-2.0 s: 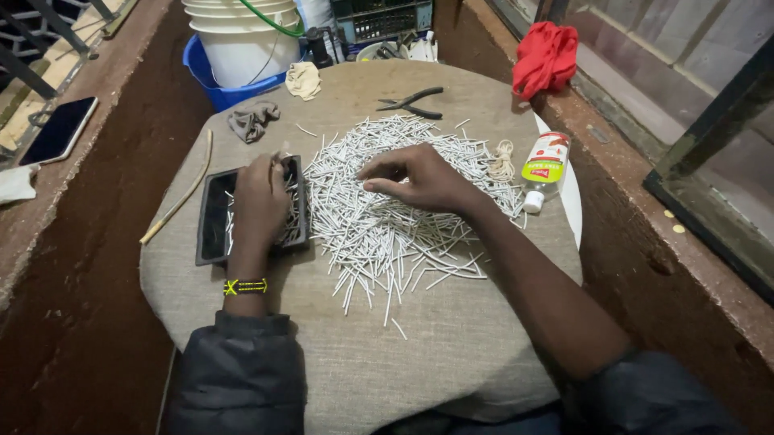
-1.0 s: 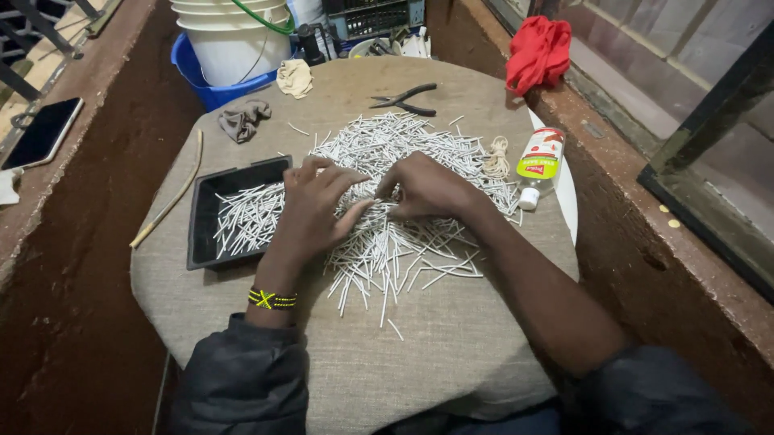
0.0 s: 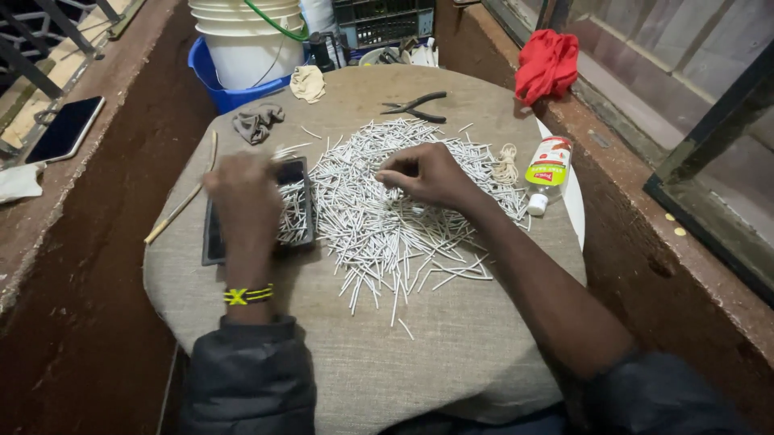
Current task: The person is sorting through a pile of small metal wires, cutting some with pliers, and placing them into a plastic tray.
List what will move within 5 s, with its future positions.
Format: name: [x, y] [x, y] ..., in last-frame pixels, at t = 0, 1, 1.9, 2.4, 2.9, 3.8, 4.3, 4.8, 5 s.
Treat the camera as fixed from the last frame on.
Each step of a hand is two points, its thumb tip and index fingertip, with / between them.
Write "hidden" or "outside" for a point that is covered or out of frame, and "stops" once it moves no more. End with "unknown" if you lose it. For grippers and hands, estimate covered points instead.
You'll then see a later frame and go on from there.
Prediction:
bunch of short white wires: hidden hidden hidden hidden hidden [368, 178] [291, 146] hidden hidden
left hand: [267, 180]/[272, 171] [370, 203]/[376, 192] [371, 190]/[382, 189] [222, 174]/[233, 168] [211, 169]/[216, 186] [401, 192]/[395, 177] [279, 173]/[291, 168] [234, 188]/[220, 187] [266, 171]/[264, 169]
right hand: [380, 178]/[378, 180] [386, 230]/[381, 210] [379, 189]/[370, 141] [383, 205]/[371, 185] [394, 235]/[376, 184] [368, 172]/[362, 154] [382, 141]/[375, 138] [391, 252]/[370, 200] [384, 261]/[366, 204]

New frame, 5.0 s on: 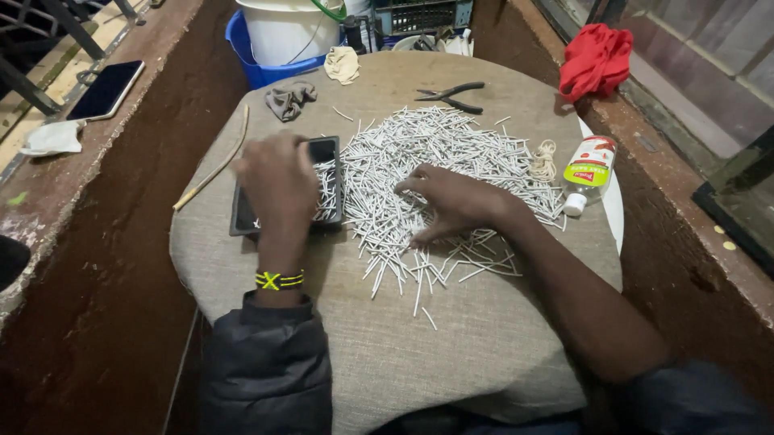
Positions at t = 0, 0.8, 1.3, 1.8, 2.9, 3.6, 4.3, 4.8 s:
bunch of short white wires: hidden [405, 164] [269, 177] hidden hidden hidden hidden hidden
bunch of short white wires: hidden hidden hidden hidden hidden hidden [423, 148] [410, 161]
left hand: [303, 149]/[301, 146] [404, 171]/[407, 163] [265, 195]/[267, 193] [431, 190]/[421, 151] [421, 191]/[420, 172] [291, 193]/[291, 177] [413, 145]/[414, 127] [404, 141]/[416, 147]
right hand: [414, 250]/[400, 191] [414, 173]/[409, 148] [418, 171]/[411, 152] [418, 171]/[416, 157] [411, 161]/[407, 145] [424, 228]/[407, 178] [424, 173]/[417, 126] [406, 147]/[405, 128]

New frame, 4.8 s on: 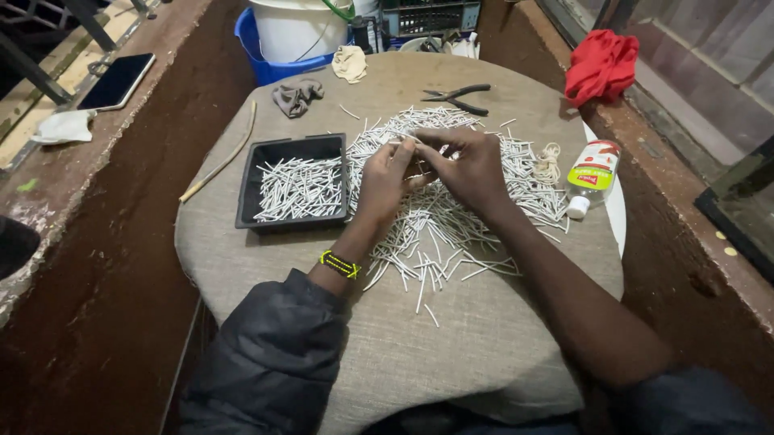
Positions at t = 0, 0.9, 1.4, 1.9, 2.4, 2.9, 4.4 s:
bunch of short white wires: [415, 160] [325, 119] [309, 175] hidden hidden hidden hidden
left hand: [409, 139]/[421, 146] [330, 119]/[339, 132] [309, 166]/[311, 165] [339, 136]/[342, 145] [401, 162]/[402, 155] [420, 178]/[431, 166] [348, 131]/[343, 135]
right hand: [411, 146]/[411, 127] [428, 141]/[418, 135] [424, 162]/[417, 166] [407, 201]/[395, 168] [414, 186]/[404, 179] [419, 163]/[412, 147] [420, 151]/[413, 137]

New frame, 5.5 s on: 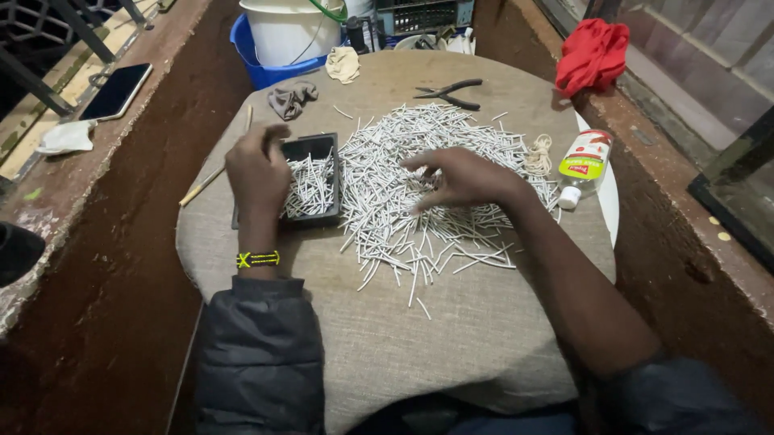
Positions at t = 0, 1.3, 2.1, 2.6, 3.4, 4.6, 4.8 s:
left hand: [276, 139]/[288, 131] [388, 164]/[405, 151] [262, 159]/[273, 151] [371, 158]/[370, 154] [409, 189]/[411, 153] [302, 138]/[297, 137] [392, 174]/[392, 147]
right hand: [416, 216]/[404, 171] [402, 160]/[393, 146] [404, 158]/[398, 146] [408, 192]/[402, 176] [408, 174]/[402, 170] [413, 140]/[416, 129] [408, 154]/[415, 129]

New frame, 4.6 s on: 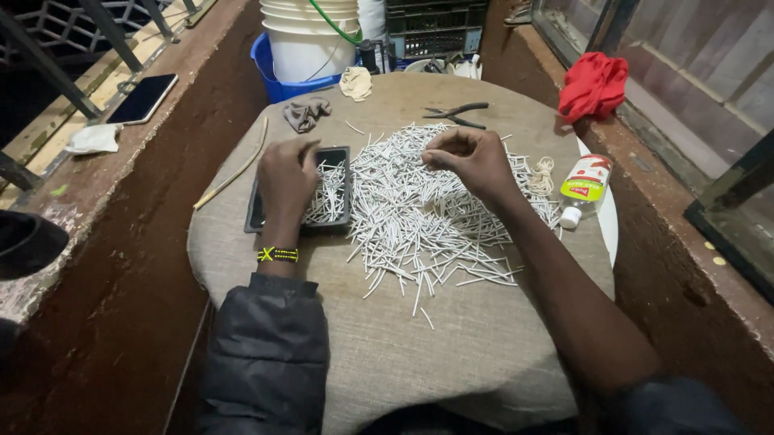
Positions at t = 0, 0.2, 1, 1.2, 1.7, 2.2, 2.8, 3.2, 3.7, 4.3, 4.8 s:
left hand: [317, 150]/[312, 149] [402, 188]/[402, 162] [331, 175]/[323, 163] [329, 155]/[324, 163] [420, 192]/[418, 170] [402, 174]/[405, 166] [326, 150]/[310, 148] [413, 204]/[411, 192] [388, 173]/[381, 168] [392, 190]/[382, 188] [394, 197]/[393, 194]
right hand: [422, 156]/[426, 146] [418, 169]/[425, 146] [417, 233]/[408, 192] [415, 240]/[414, 216] [417, 190]/[408, 180] [413, 195]/[415, 170] [426, 153]/[429, 141] [429, 142]/[433, 127] [446, 130]/[446, 122] [561, 84]/[543, 93] [477, 126]/[481, 105]

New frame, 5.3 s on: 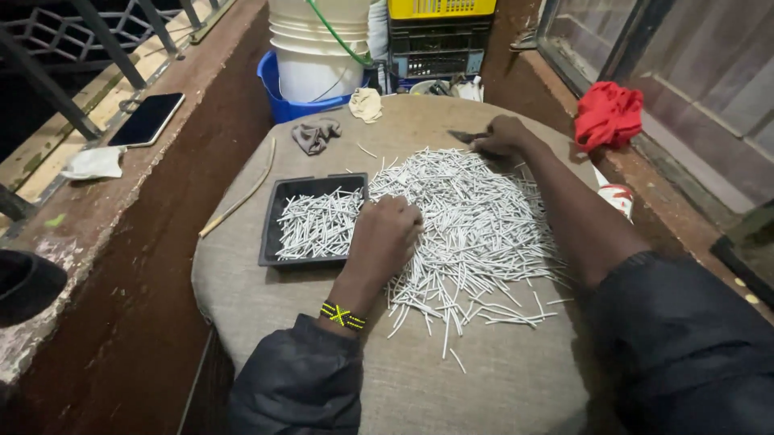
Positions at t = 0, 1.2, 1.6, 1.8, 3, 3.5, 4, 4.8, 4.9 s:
black-handled pliers: [476, 139] [477, 225] [461, 225] [456, 234] [461, 215] [479, 228] [495, 246] [508, 186] [516, 162]
left hand: [419, 228]/[416, 223] [438, 212]/[430, 212] [434, 210]/[428, 209] [434, 210]/[429, 209] [440, 210]/[431, 209] [427, 200]/[419, 199] [427, 201]/[424, 197] [390, 208]/[402, 166] [374, 200]/[394, 171]
right hand: [473, 145]/[484, 138] [484, 213]/[480, 216] [465, 218]/[474, 220] [452, 218]/[462, 226] [449, 214]/[469, 238] [458, 208]/[455, 235] [468, 225]/[486, 265] [501, 168]/[493, 185] [511, 155]/[505, 148]

